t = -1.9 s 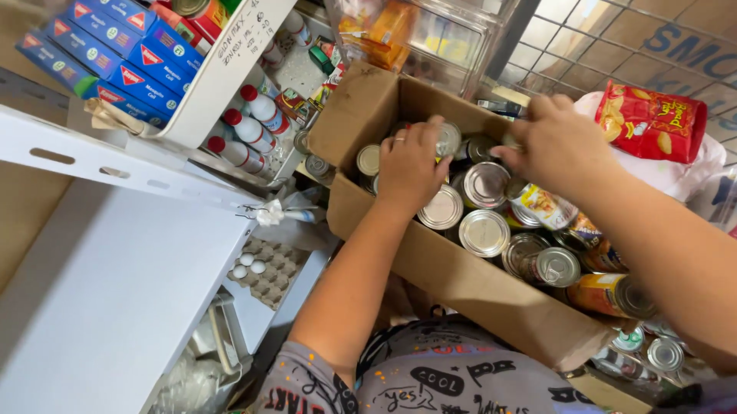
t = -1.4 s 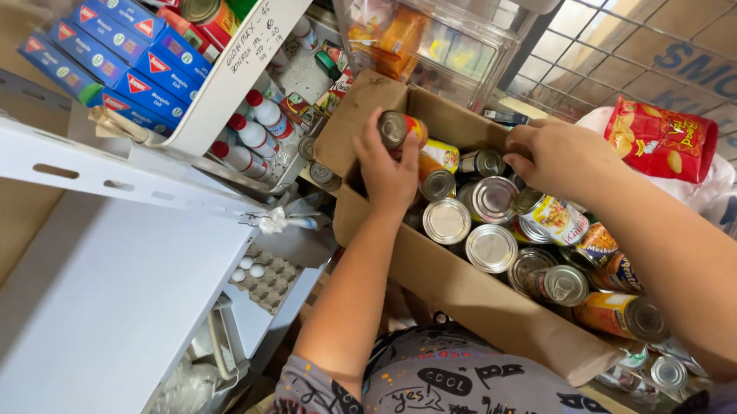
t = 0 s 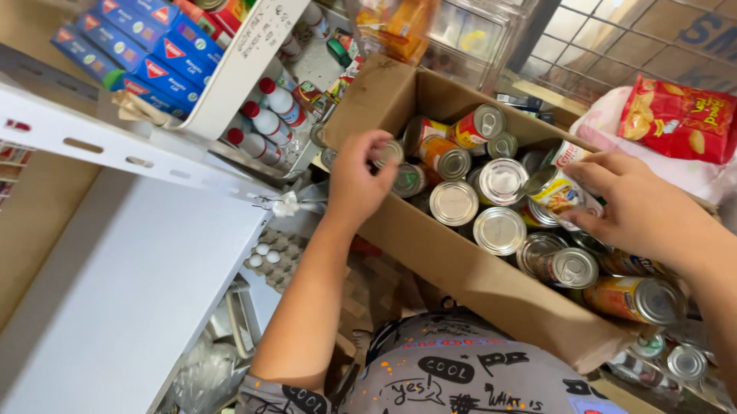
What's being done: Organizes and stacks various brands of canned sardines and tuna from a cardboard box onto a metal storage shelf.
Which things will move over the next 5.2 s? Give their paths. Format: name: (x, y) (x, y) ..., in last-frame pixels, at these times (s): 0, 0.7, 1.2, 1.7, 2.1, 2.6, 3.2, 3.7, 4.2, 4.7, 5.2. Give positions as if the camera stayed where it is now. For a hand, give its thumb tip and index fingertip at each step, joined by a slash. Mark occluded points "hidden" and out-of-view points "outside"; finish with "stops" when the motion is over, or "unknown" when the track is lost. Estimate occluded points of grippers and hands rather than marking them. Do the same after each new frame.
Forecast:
555 tuna afritada can: (568, 268) (568, 268) (578, 271) (549, 266) (547, 266) (543, 265) (556, 243) (555, 245) (565, 253) (618, 257) (584, 280)
white can with green lid: (411, 179) (417, 121) (416, 133) stops
dark red can with plain gold lid: (385, 154) hidden hidden (402, 161) stops
left hand: (393, 160)/(386, 137) (432, 130)/(416, 93) (418, 150)/(408, 108) (427, 199)/(431, 186) (435, 212)/(428, 209) (432, 213)/(426, 207) (432, 223)/(430, 197) (451, 243)/(432, 201) (453, 246)/(437, 200) (454, 253)/(436, 211) (537, 302)/(541, 236)
right hand: (564, 217)/(568, 168) (568, 237)/(580, 187) (575, 285)/(572, 248) (566, 291)/(547, 249) (550, 288)/(540, 245) (547, 286)/(542, 245) (545, 262)/(554, 218) (540, 263)/(556, 218) (551, 267)/(563, 226) (614, 276)/(631, 229) (589, 285)/(612, 242)

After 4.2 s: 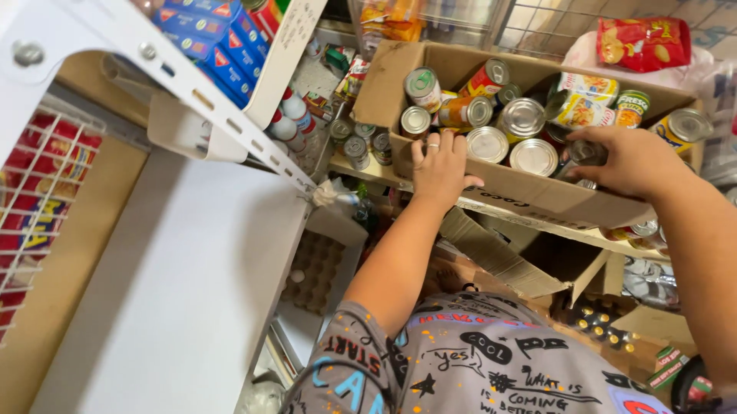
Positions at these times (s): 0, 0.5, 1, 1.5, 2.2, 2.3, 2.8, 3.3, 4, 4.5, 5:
555 tuna afritada can: (583, 158) (633, 135) (619, 150) (612, 170) (584, 214) (583, 214) (529, 209) (411, 228) (237, 333) outside hidden
left hand: (482, 183)/(458, 143) (484, 187)/(460, 152) (577, 189)/(564, 133) (608, 196)/(586, 157) (590, 231)/(569, 205) (587, 232)/(566, 209) (538, 218)/(520, 198) (408, 224)/(396, 197) (229, 318)/(233, 284) outside unknown
right hand: (573, 176)/(573, 139) (632, 156)/(634, 113) (618, 158)/(625, 117) (617, 178)/(621, 147) (600, 217)/(588, 205) (598, 218)/(585, 207) (547, 229)/(525, 224) (442, 250)/(430, 227) (295, 306)/(280, 287) outside outside

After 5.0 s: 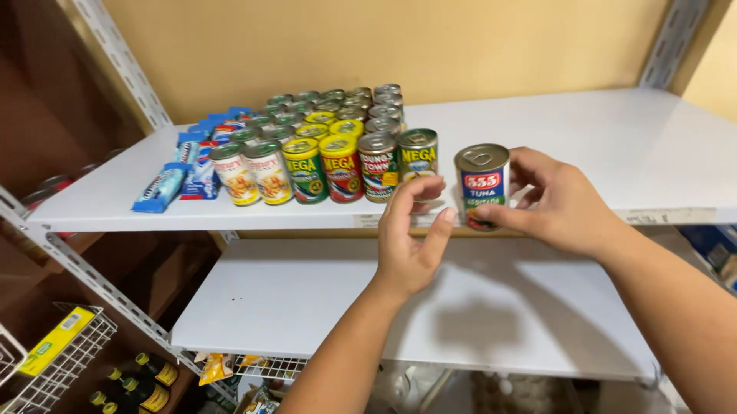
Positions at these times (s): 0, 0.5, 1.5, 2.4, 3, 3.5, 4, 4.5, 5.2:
555 tuna afritada can: (483, 187) (453, 160) (415, 138) (406, 132) stops
left hand: (453, 212)/(438, 181) (424, 229)/(419, 220) (420, 236)/(417, 226) (419, 231)/(415, 223) (417, 234)/(414, 226) (417, 235)/(415, 226) (422, 235)/(418, 227) (421, 230)/(418, 222) (418, 223)/(416, 219)
right hand: (483, 218)/(493, 180) (446, 179)/(459, 157) (435, 180)/(418, 160) (416, 204)/(428, 176) (418, 206)/(430, 185) (443, 154)/(433, 172) (442, 154)/(428, 168) (420, 194)/(434, 182) (451, 166)/(456, 169)

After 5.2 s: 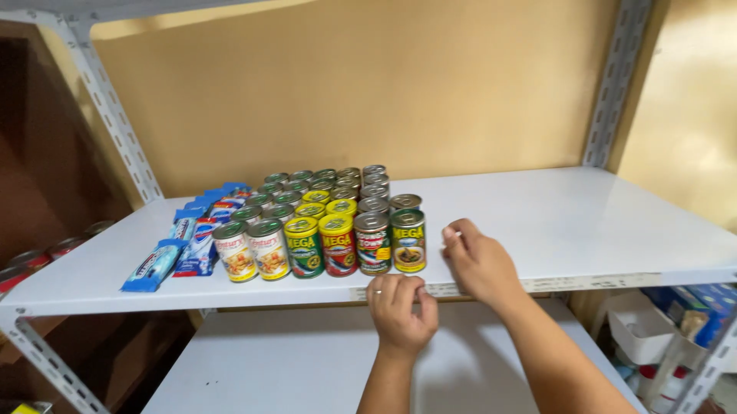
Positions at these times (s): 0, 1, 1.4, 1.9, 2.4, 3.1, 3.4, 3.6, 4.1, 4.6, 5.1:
left hand: (421, 289)/(419, 285) outside outside unknown
right hand: (444, 237)/(446, 239) outside outside outside unknown

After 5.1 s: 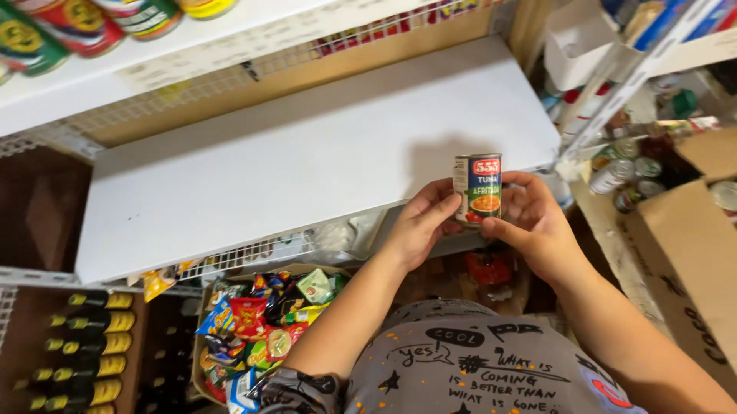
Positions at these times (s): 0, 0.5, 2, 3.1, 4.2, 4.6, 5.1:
555 tuna afritada can: (478, 189) (382, 176) outside outside outside outside outside
left hand: (452, 197)/(462, 182) (365, 187)/(377, 169) (211, 59)/(191, 38) (224, 63)/(206, 39) (216, 65)/(203, 44) (223, 66)/(206, 43) (219, 61)/(201, 38)
right hand: (488, 223)/(494, 178) (406, 202)/(404, 157) outside outside outside outside outside

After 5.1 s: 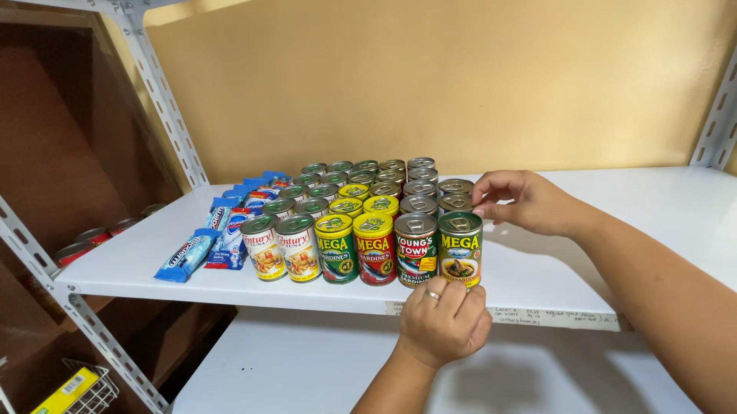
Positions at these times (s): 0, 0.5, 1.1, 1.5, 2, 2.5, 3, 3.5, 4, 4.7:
555 tuna afritada can: (456, 187) (455, 187) (466, 198) (466, 198) (466, 198) hidden hidden hidden hidden hidden
left hand: (480, 303)/(478, 290) (479, 303)/(477, 290) (484, 302)/(480, 291) (489, 305)/(490, 296) outside outside outside outside outside unknown
right hand: (482, 213)/(477, 207) (478, 212)/(476, 208) (486, 206)/(478, 188) (587, 243)/(573, 223) outside outside unknown

